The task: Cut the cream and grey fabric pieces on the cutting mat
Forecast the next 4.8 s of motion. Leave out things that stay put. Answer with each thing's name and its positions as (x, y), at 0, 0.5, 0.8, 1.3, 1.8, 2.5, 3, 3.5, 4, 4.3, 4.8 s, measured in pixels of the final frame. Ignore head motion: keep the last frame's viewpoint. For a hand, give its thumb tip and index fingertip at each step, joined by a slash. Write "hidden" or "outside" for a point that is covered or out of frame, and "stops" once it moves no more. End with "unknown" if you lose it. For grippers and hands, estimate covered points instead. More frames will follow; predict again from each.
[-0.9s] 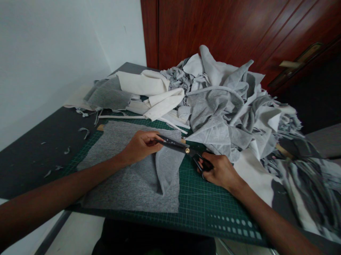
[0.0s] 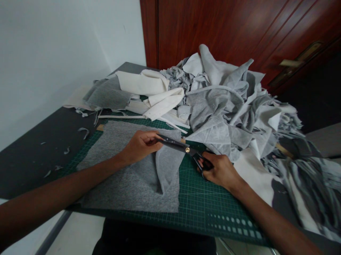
black tailor's scissors: (188, 149) (189, 147) (197, 137) (206, 135) (211, 132) (197, 137) (186, 132) (210, 125) (207, 123) (190, 127) (206, 125)
small folded grey fabric piece: (164, 160) (164, 160) (164, 157) (163, 157) (163, 155) (164, 159) (162, 158) (170, 148) (174, 152) (173, 153) (179, 154)
left hand: (162, 145)/(163, 145) (164, 142)/(163, 145) (160, 134)/(160, 138) (156, 132)/(158, 137) (159, 131)/(159, 135) (164, 139)/(165, 138) (159, 139)/(156, 132) (152, 128)/(146, 122) (154, 135)/(151, 127) (152, 140)/(156, 131) (154, 145)/(164, 136)
right hand: (202, 165)/(203, 167) (201, 163)/(204, 167) (206, 157)/(208, 156) (219, 158)/(216, 163) (212, 152)/(212, 157) (194, 158)/(198, 158) (186, 151)/(186, 145) (202, 147)/(204, 146) (200, 144)/(201, 140) (191, 145)/(196, 143) (201, 146)/(204, 145)

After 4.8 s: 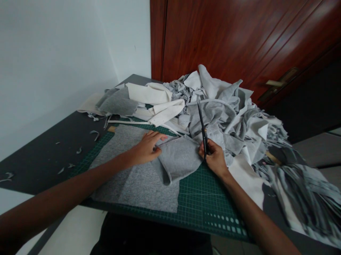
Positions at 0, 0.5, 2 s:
black tailor's scissors: (204, 132) (211, 132) (206, 129)
small folded grey fabric piece: (180, 157) (180, 160) (180, 170)
left hand: (157, 148)/(167, 140) (176, 147)/(181, 138) (179, 156)/(172, 159)

